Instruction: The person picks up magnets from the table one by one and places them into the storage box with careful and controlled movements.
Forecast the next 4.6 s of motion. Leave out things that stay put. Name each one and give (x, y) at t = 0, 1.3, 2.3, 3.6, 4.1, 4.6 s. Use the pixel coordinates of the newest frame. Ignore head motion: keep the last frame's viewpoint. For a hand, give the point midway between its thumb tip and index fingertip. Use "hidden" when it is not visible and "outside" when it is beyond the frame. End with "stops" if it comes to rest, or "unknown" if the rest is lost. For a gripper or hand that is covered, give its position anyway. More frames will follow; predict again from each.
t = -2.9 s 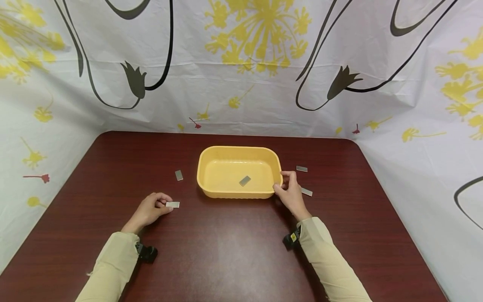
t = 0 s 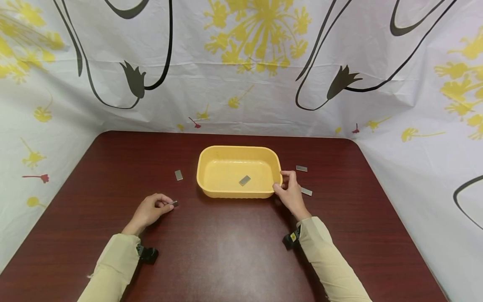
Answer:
small gray rectangular magnet: (174, 203) (172, 202) (171, 200) (177, 192) (185, 185) (191, 177)
left hand: (177, 205) (175, 204) (173, 200) (179, 193) (188, 187) (195, 179)

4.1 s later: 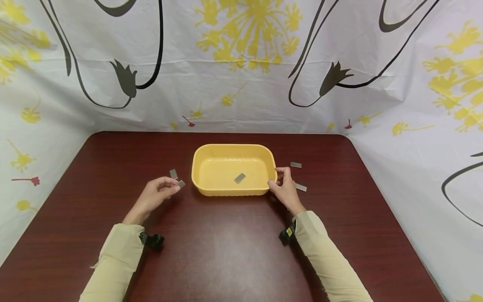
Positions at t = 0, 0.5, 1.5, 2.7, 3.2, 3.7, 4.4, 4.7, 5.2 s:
small gray rectangular magnet: (180, 184) (186, 176) (203, 166) (218, 161) (222, 160) (224, 161) stops
left hand: (183, 186) (190, 178) (207, 167) (222, 163) (225, 161) (227, 164) stops

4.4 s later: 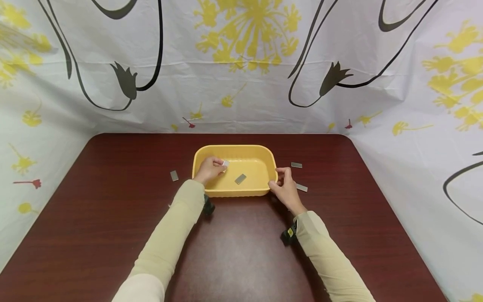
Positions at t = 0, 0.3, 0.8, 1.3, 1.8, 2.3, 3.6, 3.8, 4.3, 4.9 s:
small gray rectangular magnet: (225, 164) (224, 164) (223, 165) (222, 165) (227, 168) (232, 171) stops
left hand: (229, 166) (229, 167) (229, 167) (228, 166) (226, 166) (226, 161) (226, 154) (224, 154) (220, 155) (207, 158)

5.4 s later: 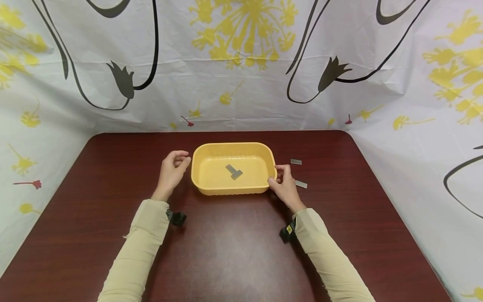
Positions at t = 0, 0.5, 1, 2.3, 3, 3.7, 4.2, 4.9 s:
left hand: (193, 156) (185, 160) (179, 165) (176, 173) stops

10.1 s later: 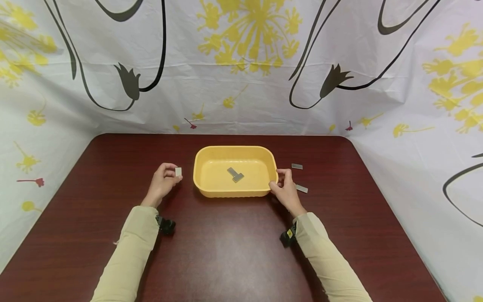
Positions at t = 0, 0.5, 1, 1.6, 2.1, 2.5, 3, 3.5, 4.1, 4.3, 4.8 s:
small gray rectangular magnet: (178, 172) (182, 169) (187, 166) (193, 163) (197, 162) (203, 161) (209, 161) (214, 160) (218, 160) (219, 161) (222, 162)
left hand: (183, 172) (186, 169) (191, 166) (198, 163) (202, 162) (207, 162) (214, 160) (219, 160) (222, 160) (223, 161) (227, 162)

